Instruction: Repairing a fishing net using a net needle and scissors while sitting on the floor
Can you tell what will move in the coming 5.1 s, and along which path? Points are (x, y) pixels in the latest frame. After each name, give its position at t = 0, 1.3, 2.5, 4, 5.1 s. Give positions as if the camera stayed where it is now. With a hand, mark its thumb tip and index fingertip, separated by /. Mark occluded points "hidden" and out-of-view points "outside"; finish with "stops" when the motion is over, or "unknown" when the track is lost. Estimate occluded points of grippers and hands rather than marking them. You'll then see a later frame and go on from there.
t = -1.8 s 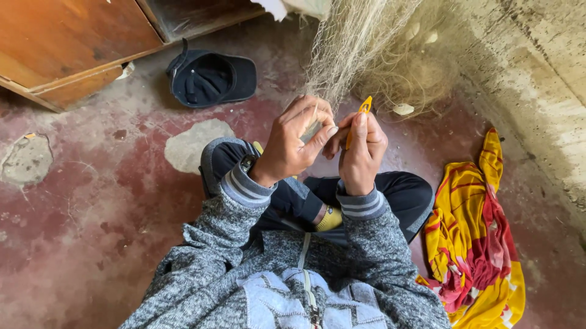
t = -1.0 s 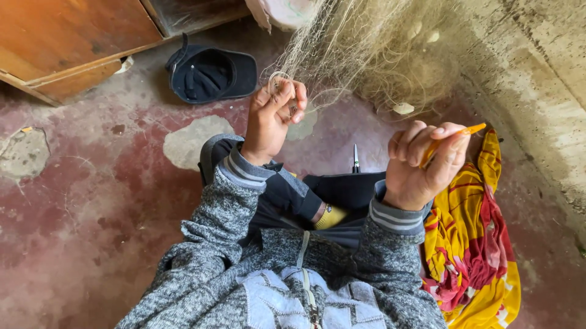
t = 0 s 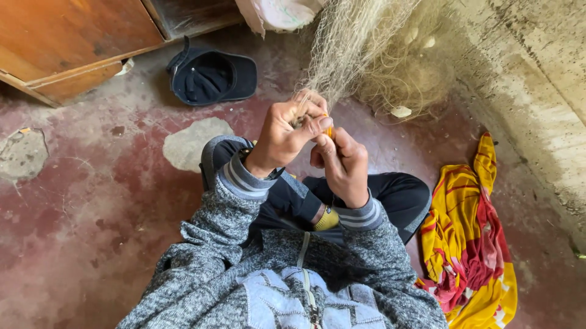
yellow net needle: (329, 133) (417, 157) (332, 101) (336, 113) (355, 121)
pale fishing net: (353, 41) (338, 42) (294, 1) (332, 23) (346, 25)
left hand: (331, 121)/(328, 128) (295, 85)/(289, 68) (253, 58)/(263, 68) (305, 106)/(297, 105) (316, 105)/(310, 107)
right hand: (319, 138)/(315, 149) (409, 170)/(415, 152) (328, 103)/(325, 98) (341, 117)/(331, 100) (354, 125)/(351, 115)

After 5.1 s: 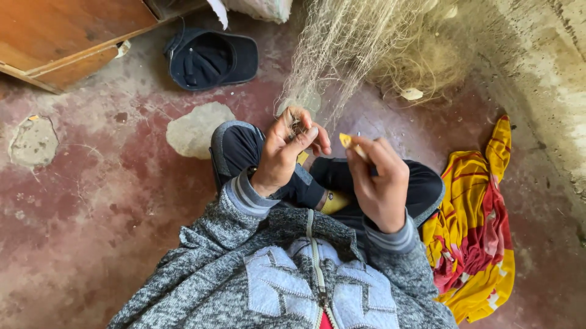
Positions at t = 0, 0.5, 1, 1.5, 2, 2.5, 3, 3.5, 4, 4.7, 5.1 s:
yellow net needle: (353, 146) (342, 136) (340, 138) (335, 136) (349, 142) (401, 136) (418, 109) (409, 126) (339, 109) (310, 106) (317, 99)
pale fishing net: (346, 44) (340, 42) (342, 42) (348, 42) (343, 43) (340, 44) (335, 49) (321, 50) (315, 51) (313, 47) (308, 46)
left hand: (314, 127)/(308, 128) (314, 130)/(308, 127) (312, 131)/(306, 130) (317, 131)/(313, 128) (321, 131)/(316, 129) (316, 130)/(306, 118) (301, 127)/(299, 127) (297, 125)/(289, 124) (299, 124)/(285, 122) (298, 122)/(283, 118) (291, 116)/(278, 116)
right hand: (351, 150)/(348, 140) (339, 139)/(337, 128) (334, 138)/(335, 133) (342, 139)/(350, 119) (350, 144)/(354, 138) (415, 140)/(418, 132) (434, 107)/(436, 104) (426, 125)/(428, 112) (360, 109)/(336, 102) (322, 106)/(315, 101) (331, 99)/(322, 95)

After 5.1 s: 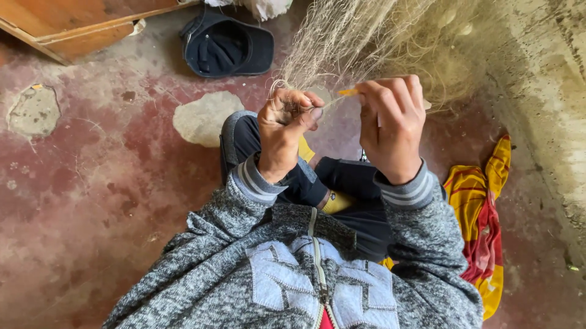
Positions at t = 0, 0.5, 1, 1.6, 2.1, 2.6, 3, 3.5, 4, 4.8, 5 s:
yellow net needle: (353, 92) (352, 103) (340, 105) (331, 114) (324, 138) (460, 128) (375, 115) (395, 101) (400, 78) (388, 108) (389, 96)
pale fishing net: (346, 39) (347, 42) (350, 35) (354, 32) (366, 32) (369, 37) (353, 39) (352, 40) (348, 39) (352, 42) (363, 40)
left hand: (320, 108)/(306, 106) (328, 118)/(313, 113) (324, 120)/(311, 114) (324, 116)/(314, 109) (327, 109)/(319, 103) (324, 111)/(316, 101) (322, 114)/(312, 104) (322, 115)/(313, 107) (321, 116)/(308, 108) (314, 98)/(310, 93) (326, 93)/(323, 78)
right hand: (367, 93)/(358, 88) (357, 101)/(344, 103) (345, 90)/(341, 98) (347, 106)/(334, 107) (328, 124)/(327, 124) (460, 137)/(439, 134) (359, 118)/(362, 113) (361, 103)/(360, 108) (369, 74)/(366, 82) (358, 101)/(356, 103) (368, 98)/(364, 85)

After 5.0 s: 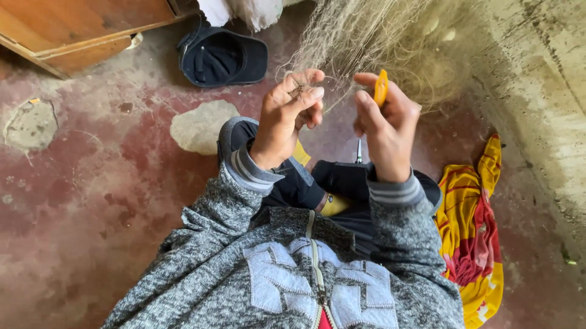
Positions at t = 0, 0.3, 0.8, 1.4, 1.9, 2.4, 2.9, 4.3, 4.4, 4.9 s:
yellow net needle: (381, 90) (374, 95) (389, 100) (333, 138) (305, 135) (307, 136) (395, 135) (358, 120) (356, 148) (363, 105)
pale fishing net: (354, 39) (370, 33) (375, 30) (375, 36) (383, 37) (380, 37) (371, 40) stops
left hand: (321, 90)/(318, 76) (322, 79)/(330, 82) (326, 84)/(333, 93) (327, 93)/(329, 98) (344, 101)/(330, 108) (340, 104)/(329, 102) (336, 109)/(325, 108) (337, 114)/(327, 113) (338, 111)/(330, 109) (337, 112)/(329, 108)
right hand: (361, 93)/(357, 81) (349, 102)/(345, 104) (364, 102)/(359, 105) (335, 145)/(333, 139) (312, 138)/(317, 145) (312, 140)/(319, 145) (388, 135)/(389, 119) (351, 129)/(349, 127) (352, 153)/(347, 149) (367, 106)/(362, 102)

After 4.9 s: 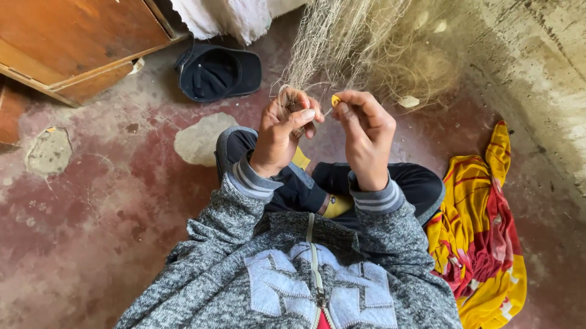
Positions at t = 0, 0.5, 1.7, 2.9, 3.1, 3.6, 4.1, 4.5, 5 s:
yellow net needle: (337, 101) (366, 100) (376, 100) (348, 150) (346, 172) (371, 152) stops
black-handled scissors: (360, 155) (360, 155) (360, 155) (360, 155) (360, 155) (360, 155) (355, 150) (350, 146) (334, 166)
pale fishing net: (339, 41) (344, 42) (341, 34) (336, 24) (336, 9) outside outside outside outside
left hand: (313, 110)/(305, 108) (303, 104)/(301, 104) (309, 99)/(314, 95) (289, 92)/(299, 99) (290, 92)/(297, 101) (294, 82)/(300, 91) (280, 83)/(286, 94) (280, 91)/(286, 98) (292, 92)/(301, 100)
right hand: (341, 102)/(337, 99) (372, 102)/(366, 98) (350, 106)/(345, 104) (349, 148)/(333, 138) (347, 174)/(337, 162) (408, 192)/(449, 164) (357, 148)/(361, 148) (344, 127)/(344, 127) (328, 155)/(320, 168)

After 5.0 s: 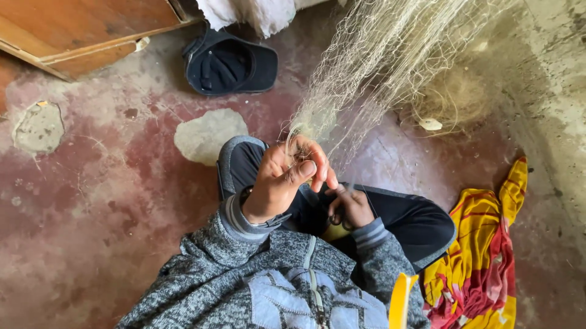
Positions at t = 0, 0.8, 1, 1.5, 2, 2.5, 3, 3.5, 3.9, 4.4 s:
black-handled scissors: (342, 201) (317, 247) (330, 228) (360, 183) (359, 180) (366, 186) (380, 170) (349, 167) (352, 169) (377, 194)
pale fishing net: (385, 59) (387, 60) (391, 69) (391, 72) (393, 74) (397, 77) (387, 87) (387, 87) (396, 90) (405, 83)
left hand: (314, 165)/(323, 169) (323, 160)/(331, 159) (329, 162)/(336, 173) (334, 168)/(338, 171) (334, 172)/(340, 174) (331, 176)/(336, 178) (325, 169)/(333, 168) (320, 163)/(332, 165) (322, 170)/(333, 173) (329, 148)/(339, 145)
right hand: (337, 186)/(326, 197) (311, 271)/(301, 244) (319, 248)/(319, 221) (350, 199)/(363, 172) (351, 197)/(362, 169) (353, 202)/(363, 176) (379, 173)/(382, 159) (359, 171)/(360, 171) (353, 158)/(354, 161) (475, 182)/(432, 116)

